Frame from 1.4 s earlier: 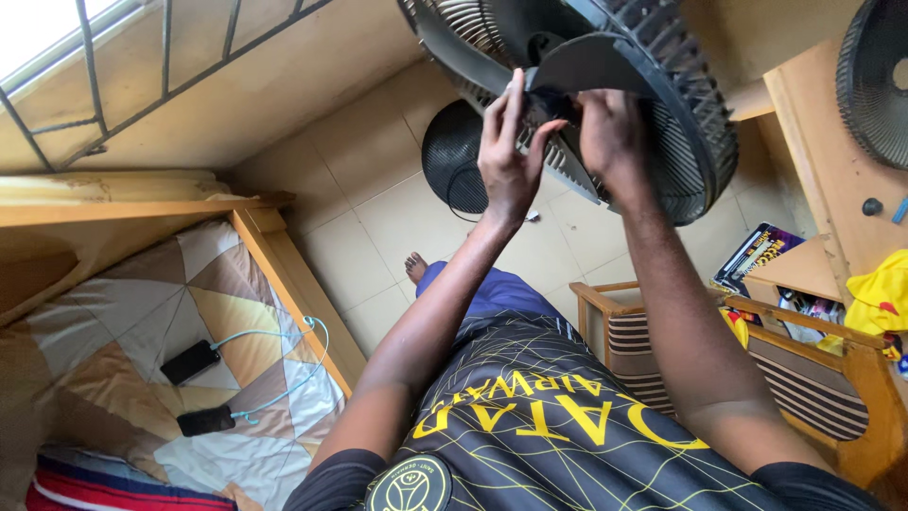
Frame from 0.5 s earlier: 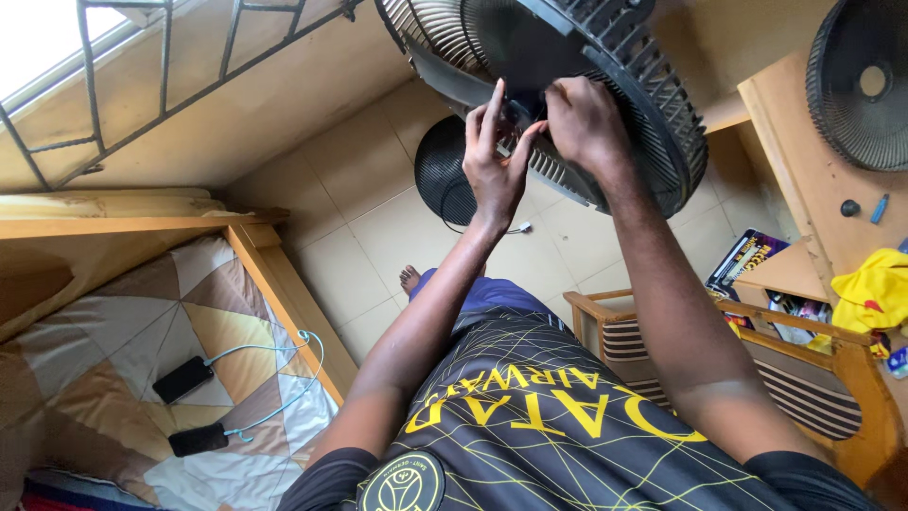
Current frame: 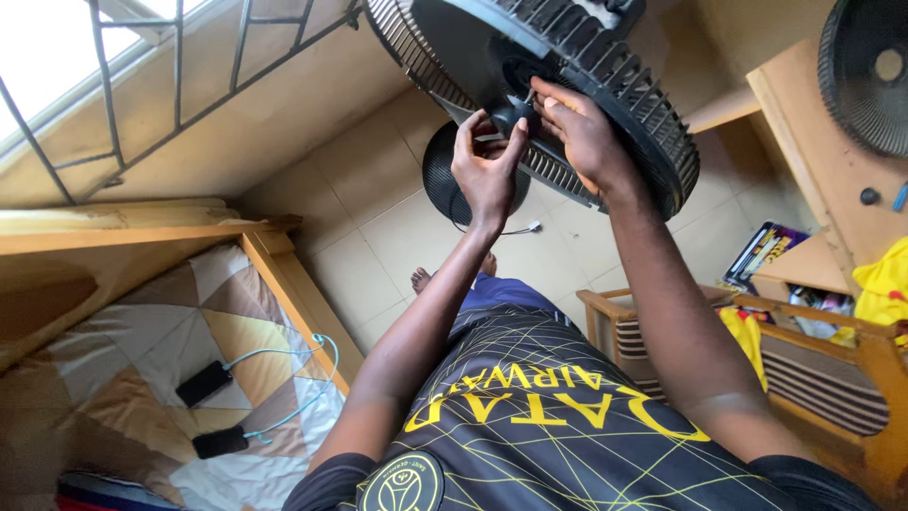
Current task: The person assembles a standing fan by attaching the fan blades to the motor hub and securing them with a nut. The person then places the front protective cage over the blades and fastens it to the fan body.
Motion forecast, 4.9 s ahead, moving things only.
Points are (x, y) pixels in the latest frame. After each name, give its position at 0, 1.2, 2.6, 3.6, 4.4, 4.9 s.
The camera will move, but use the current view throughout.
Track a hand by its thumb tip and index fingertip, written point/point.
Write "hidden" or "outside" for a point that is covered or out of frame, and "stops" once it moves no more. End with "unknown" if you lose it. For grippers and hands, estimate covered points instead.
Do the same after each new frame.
grey three-blade fan propeller: (514, 114) (482, 161) (497, 176) (506, 202) (503, 170) (510, 156)
standing fan body with rear cage: (546, 71) (582, 74) (543, 136) (551, 174) (569, 173) (599, 157)
left hand: (524, 124)/(488, 110) (478, 175)/(457, 141) (523, 190)/(485, 152) (507, 191)/(483, 166) (525, 186)/(476, 148) (484, 178)/(499, 178)
right hand: (550, 100)/(536, 80) (557, 81)/(548, 85) (548, 149)/(545, 149) (535, 168)/(533, 162) (537, 156)/(536, 151) (544, 146)/(544, 140)

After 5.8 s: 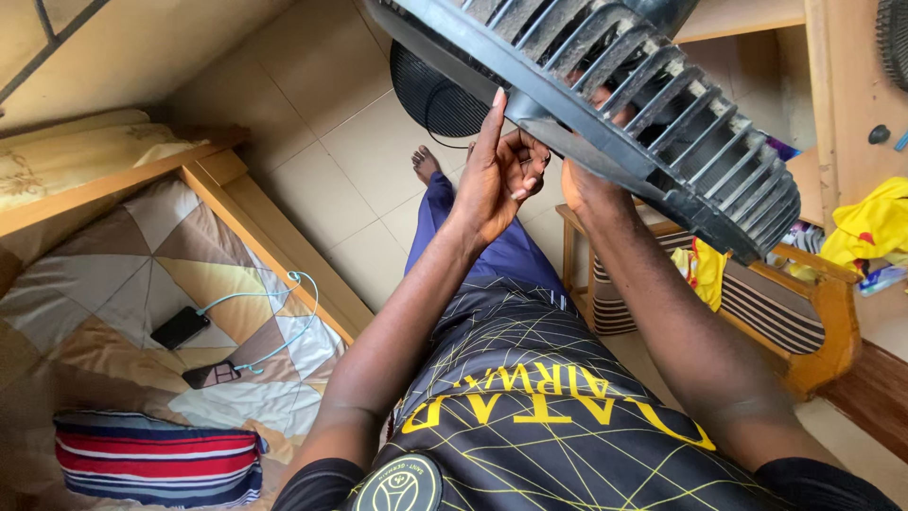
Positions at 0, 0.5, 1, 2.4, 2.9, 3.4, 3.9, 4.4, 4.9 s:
grey three-blade fan propeller: (528, 111) (518, 125) (466, 145) (181, 18) outside outside outside (162, 6) (387, 42)
standing fan body with rear cage: (603, 92) (583, 96) (616, 87) outside stops
left hand: (489, 102)/(533, 150) (492, 93)/(536, 123) (425, 117)/(475, 142) (213, 48)/(183, 15) (161, 40)/(172, 44) (153, 57)/(175, 60) (165, 65)/(171, 60) (180, 61)/(229, 39) (373, 60)/(384, 30)
right hand: (573, 103)/(573, 95) (564, 107)/(562, 97) (573, 80)/(564, 66) (164, 87)/(149, 105) outside outside outside (214, 105)/(179, 104) (407, 124)/(366, 120)

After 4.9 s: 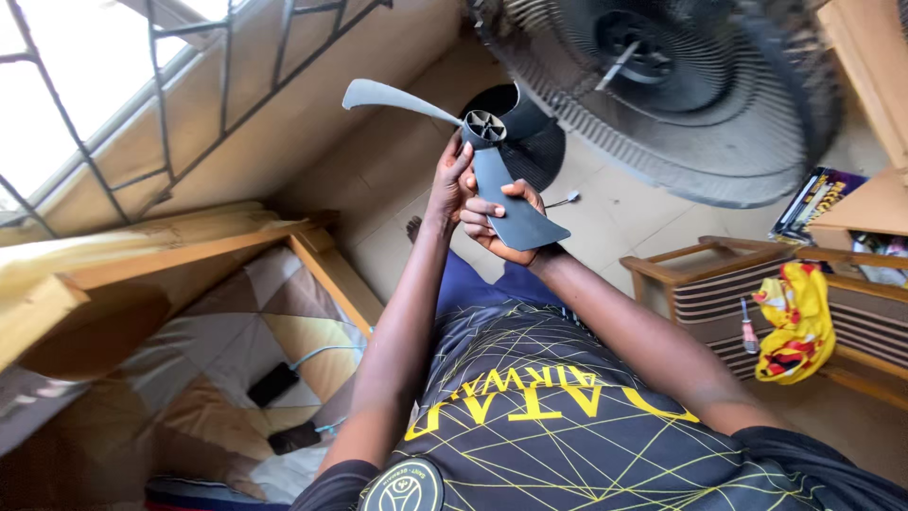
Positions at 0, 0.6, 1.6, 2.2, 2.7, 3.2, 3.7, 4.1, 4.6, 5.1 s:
grey three-blade fan propeller: (484, 129) (481, 153) (541, 132) (549, 106) (522, 118) (541, 120) (553, 112) (564, 117) (565, 124) (572, 118)
standing fan body with rear cage: (645, 50) (645, 50) (645, 50) (645, 50) (596, 78) (600, 83) (599, 78) (583, 82) (586, 85) (600, 76)
left hand: (469, 146)/(475, 124) (460, 165)/(464, 143) (504, 133)/(532, 140) (563, 132)/(531, 104) (539, 140)/(520, 139) (570, 137)/(526, 101) (576, 136)/(534, 105) (576, 144)/(538, 109) (583, 150)/(545, 115) (583, 151)/(549, 114)
right hand: (509, 185)/(475, 186) (578, 152)/(575, 146) (568, 165)/(569, 115) (573, 145)/(587, 97) (592, 85)/(576, 82) (588, 79)/(581, 90) (584, 91)/(579, 97) (582, 96)/(576, 94) (581, 102)/(582, 94) (595, 107)/(579, 101)

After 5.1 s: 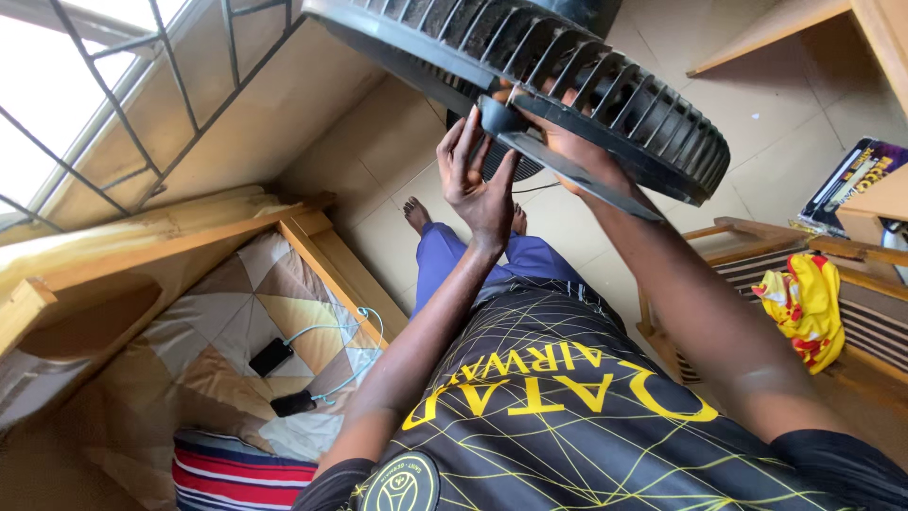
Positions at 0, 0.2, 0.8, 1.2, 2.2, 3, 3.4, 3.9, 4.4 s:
grey three-blade fan propeller: (498, 119) (494, 113) (509, 108) (517, 104) (517, 94) (513, 88) (519, 89) (508, 96) (518, 107)
standing fan body with rear cage: (525, 74) (541, 71) (561, 64) (553, 65) (551, 56) (534, 55) (536, 59) (524, 65) (546, 71)
left hand: (513, 154)/(472, 117) (513, 147)/(469, 110) (529, 144)/(482, 104) (535, 141)/(498, 104) (523, 104)/(494, 91) (523, 105)/(493, 91) (524, 105)/(503, 96) (518, 116)/(488, 97) (534, 132)/(493, 103)
right hand: (530, 105)/(516, 98) (569, 115)/(539, 107) (629, 246)/(616, 227) (553, 58)/(540, 44) (550, 47)/(532, 71) (524, 48)/(536, 76) (534, 111)/(555, 71) (526, 97)/(535, 65) (547, 99)/(555, 93)

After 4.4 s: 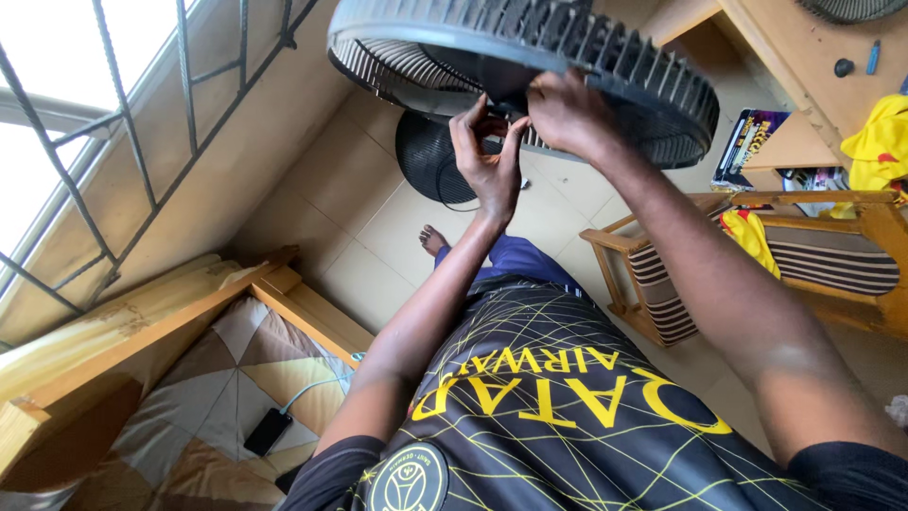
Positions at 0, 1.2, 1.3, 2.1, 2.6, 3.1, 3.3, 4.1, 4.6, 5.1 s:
grey three-blade fan propeller: (504, 102) (511, 107) (516, 110) (475, 166) (470, 168) (489, 147) (496, 133) (499, 128) (501, 124) (492, 111)
standing fan body with rear cage: (522, 68) (526, 71) (534, 78) (514, 115) (510, 123) (527, 104) (529, 91) (525, 113) (544, 91) (552, 80)
left hand: (524, 120)/(484, 99) (528, 136)/(498, 91) (497, 141)/(487, 92) (432, 96)/(443, 93) (437, 89)/(451, 88) (450, 74)/(466, 75) (458, 67)/(476, 67) (458, 102)/(468, 104) (498, 161)/(480, 132) (515, 139)/(484, 121)
right hand: (528, 93)/(531, 88) (545, 112)/(536, 101) (547, 133)/(548, 125) (483, 195)/(487, 169) (492, 157)/(493, 150) (512, 125)/(509, 116) (506, 117)/(508, 112) (613, 301)/(584, 288) outside outside

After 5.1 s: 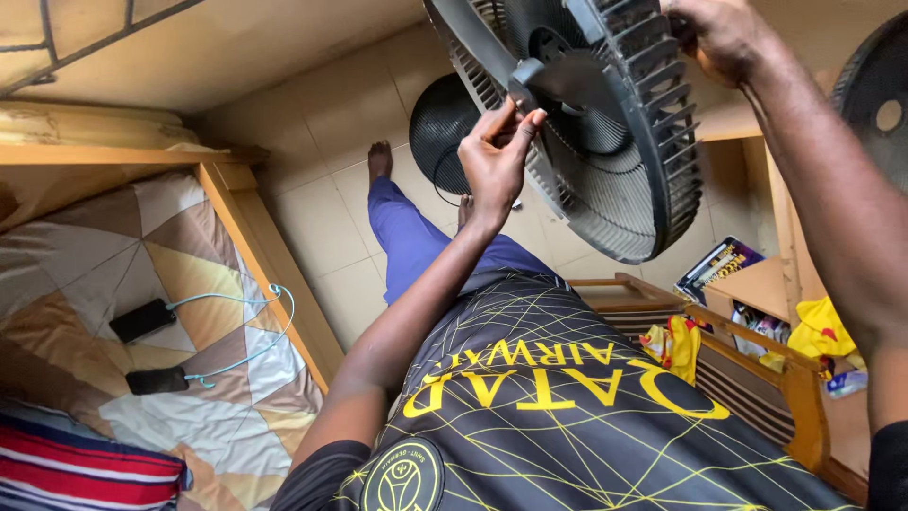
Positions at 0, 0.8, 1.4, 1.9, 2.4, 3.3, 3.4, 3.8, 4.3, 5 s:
grey three-blade fan propeller: (531, 82) (549, 90) (535, 85) (532, 85) (528, 98) (525, 102) (529, 107) (529, 99) (523, 97) (537, 91)
standing fan body with rear cage: (589, 92) (592, 94) (580, 88) (574, 86) stops
left hand: (538, 120)/(518, 89) (526, 128)/(530, 86) (489, 127)/(497, 114) (492, 111)/(485, 88) (490, 96)/(492, 93) (505, 109)/(505, 116) (511, 109)/(512, 117) (508, 109)/(511, 120) (514, 102)/(514, 113) (520, 100)/(519, 112)
right hand: (670, 8)/(662, 25) (669, 17)/(662, 28) (663, 4)/(650, 5) (658, 4)/(649, 7) (656, 4)/(642, 1) (659, 187)/(652, 179) (546, 211)/(548, 184) (540, 160)/(548, 164) (500, 130)/(504, 123) (584, 176)/(589, 153)

